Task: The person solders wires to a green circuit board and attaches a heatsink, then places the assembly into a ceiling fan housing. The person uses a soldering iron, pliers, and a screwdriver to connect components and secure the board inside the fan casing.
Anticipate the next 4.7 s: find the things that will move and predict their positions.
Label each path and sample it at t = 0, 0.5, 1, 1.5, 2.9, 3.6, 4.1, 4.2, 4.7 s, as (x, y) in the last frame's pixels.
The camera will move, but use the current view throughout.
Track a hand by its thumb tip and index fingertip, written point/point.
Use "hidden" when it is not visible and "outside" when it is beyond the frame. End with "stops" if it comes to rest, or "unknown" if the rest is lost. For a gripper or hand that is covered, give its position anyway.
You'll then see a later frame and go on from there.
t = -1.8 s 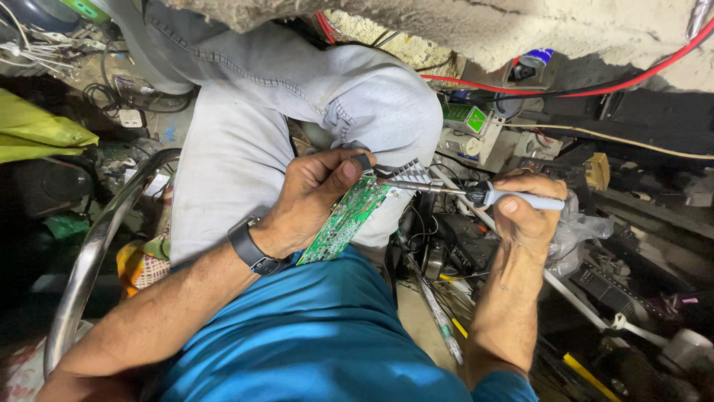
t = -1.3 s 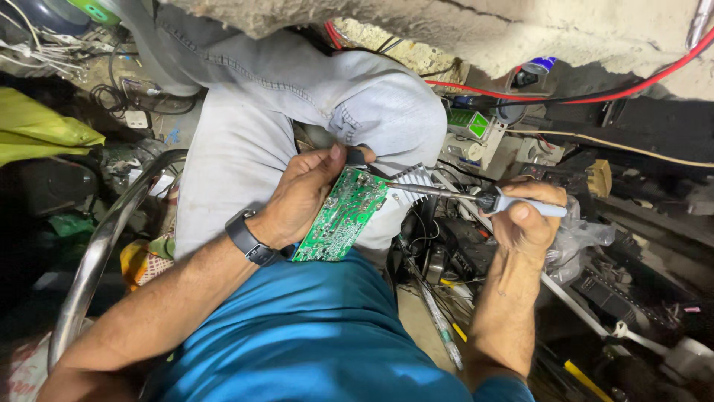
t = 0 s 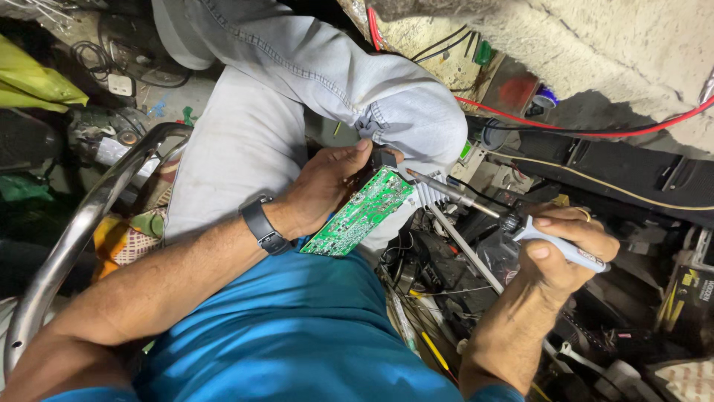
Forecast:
soldering iron with pale blue handle: (520, 226) (496, 224) (497, 224) (496, 223) (495, 222) (498, 217) (507, 238) (501, 239) (494, 229)
left hand: (363, 142)/(396, 161) (369, 146)/(399, 161) (370, 147)/(399, 161) (372, 148)/(399, 163) (386, 143)/(376, 186) (389, 145)/(387, 184) (376, 143)/(390, 181) stops
right hand: (535, 251)/(545, 222) (505, 242)/(519, 217) (503, 242)/(518, 217) (501, 244)/(519, 217) (501, 240)/(518, 214) (513, 239)/(524, 215) (525, 257)/(530, 233) (517, 256)/(523, 232) (510, 243)/(518, 221)

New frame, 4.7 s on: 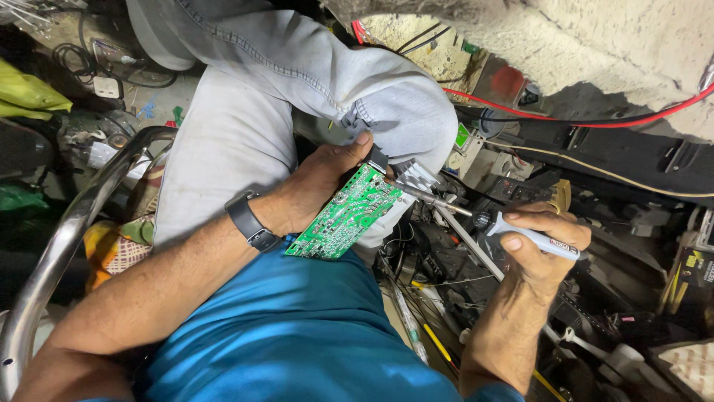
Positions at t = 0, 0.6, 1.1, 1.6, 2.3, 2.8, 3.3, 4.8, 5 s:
soldering iron with pale blue handle: (491, 222) (491, 210) (484, 213) (487, 207) (483, 211) (533, 220) (491, 200) (504, 188) (505, 189)
small black box capacitor: (378, 159) (377, 156) (364, 153) (367, 156) (362, 157) (352, 144) (358, 140) (363, 141) (366, 142)
left hand: (364, 135)/(384, 174) (364, 145)/(385, 171) (346, 136)/(379, 161) (355, 145)/(379, 165) (347, 149)/(367, 159) (350, 153)/(357, 147) (369, 153)/(367, 144) (380, 155)/(366, 142) (382, 156)/(367, 137)
right hand: (507, 236)/(516, 213) (505, 224)/(511, 206) (496, 226)/(504, 207) (502, 225)/(508, 205) (493, 229)/(500, 206) (561, 244)/(554, 215) (516, 215)/(513, 189) (530, 198)/(524, 179) (532, 199)/(525, 180)

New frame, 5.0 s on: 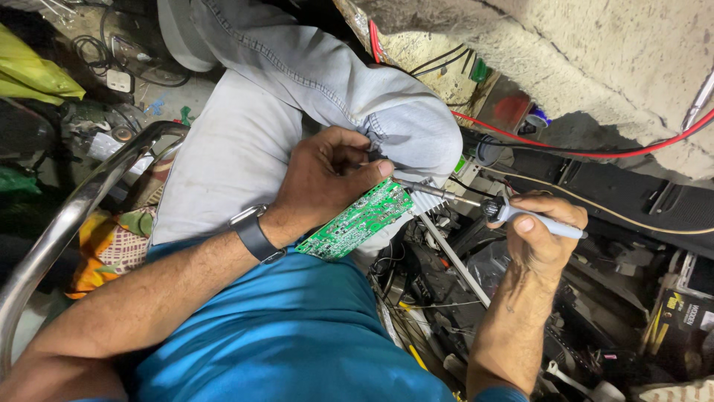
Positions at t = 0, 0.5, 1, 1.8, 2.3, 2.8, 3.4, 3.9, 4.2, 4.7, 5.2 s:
green circuit board with angled heatsink: (360, 220) (356, 216) (328, 204) (328, 204) (328, 204) (335, 206) (388, 179) hidden hidden hidden hidden
soldering iron with pale blue handle: (501, 210) (541, 235) (638, 228) (626, 222) (646, 188) stops
small black box capacitor: (370, 155) (356, 145) (291, 149) (268, 154) (279, 161) (288, 171) (301, 155) (317, 145) (317, 140) (332, 134) (341, 149)
left hand: (385, 169)/(372, 150) (337, 140)/(352, 130) (279, 133)/(301, 127) (256, 140)/(275, 134) (263, 153)/(282, 147) (273, 163)/(292, 157) (277, 147)/(302, 138) (307, 161)/(317, 119) (313, 162)/(321, 122) (326, 157)/(332, 118) (333, 167)/(341, 132)
right hand: (524, 224)/(519, 206) (568, 246)/(551, 231) (602, 243)/(589, 224) (605, 227)/(585, 228) (602, 183)/(594, 179) (346, 229)/(348, 226) (373, 198)/(389, 166) outside outside (388, 143)/(404, 130) (350, 159)/(363, 159)

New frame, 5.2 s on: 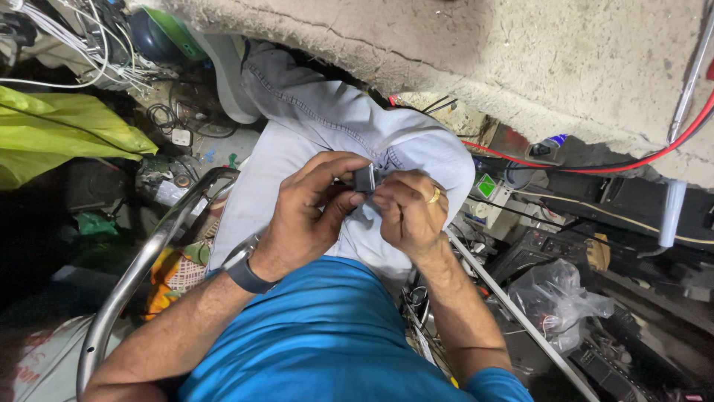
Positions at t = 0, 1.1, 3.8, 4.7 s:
small black box capacitor: (365, 179) (394, 167) hidden hidden
left hand: (359, 195)/(363, 164) (375, 190)/(394, 157) unknown
right hand: (373, 187)/(385, 186) (413, 155)/(421, 146) unknown

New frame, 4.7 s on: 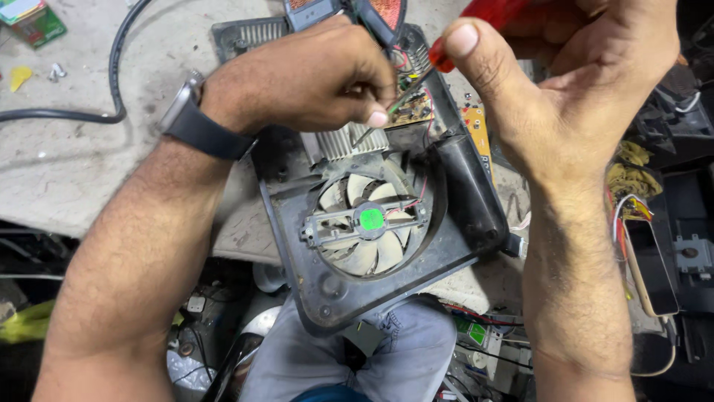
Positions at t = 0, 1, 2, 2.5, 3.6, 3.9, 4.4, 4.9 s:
red-handled screwdriver: (444, 54) (426, 53) (407, 45) (437, 29) (468, 68) (463, 69) (467, 59) (467, 59)
yellow-and-green circuit board with dusty heatsink: (379, 123) (369, 128) (352, 118) (366, 107) (357, 102) (357, 105) (350, 47) (348, 90)
dark plastic housing with cooling fan: (368, 195) (366, 192) (354, 191) (357, 178) (370, 182) stops
round copper induction coil: (346, 13) (346, 13) (346, 13) (346, 13) (346, 13) outside outside outside
thin red fan wire with plug: (425, 179) (425, 179) (425, 179) (425, 179) (425, 179) (425, 179) (425, 179) (436, 166)
left hand: (385, 126)/(379, 111) (394, 138)/(377, 90) (334, 147)/(319, 126) (343, 132)/(329, 124) (325, 143)/(310, 97) (330, 138)/(333, 81) outside (286, 104)/(305, 56)
right hand: (510, 58)/(545, 29) (385, 86)/(417, 27) (369, 92)/(372, 62) (376, 70)/(382, 55) (466, 92)/(473, 70) (460, 96)/(468, 71) (450, 68)/(472, 62) (427, 121)/(422, 96)

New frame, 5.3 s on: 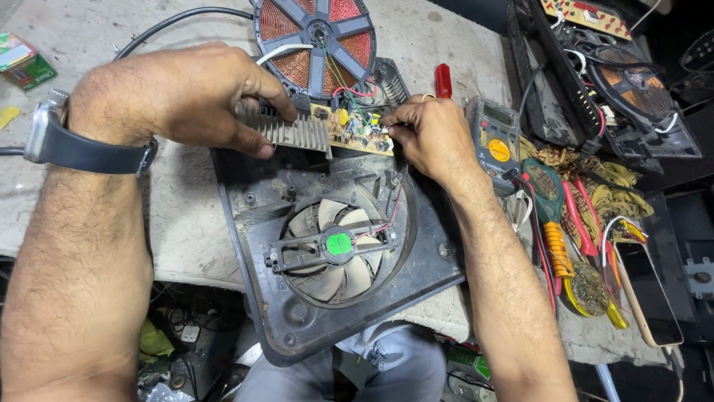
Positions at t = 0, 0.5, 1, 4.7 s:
soldering iron with pale blue handle: (606, 380) (606, 380) (606, 380) (675, 190)
yellow-and-green circuit board with dusty heatsink: (326, 127) (336, 128) (345, 115) (345, 51)
round copper induction coil: (317, 36) (317, 36) (317, 36) outside
thin red fan wire with plug: (400, 190) (402, 191) (413, 185) (424, 162)
left hand: (271, 155)/(292, 116) (284, 160)/(304, 121) (297, 124)/(303, 93) (281, 71)/(267, 15)
right hand: (393, 132)/(388, 118) (406, 134)/(385, 121) (435, 123)/(422, 113) outside

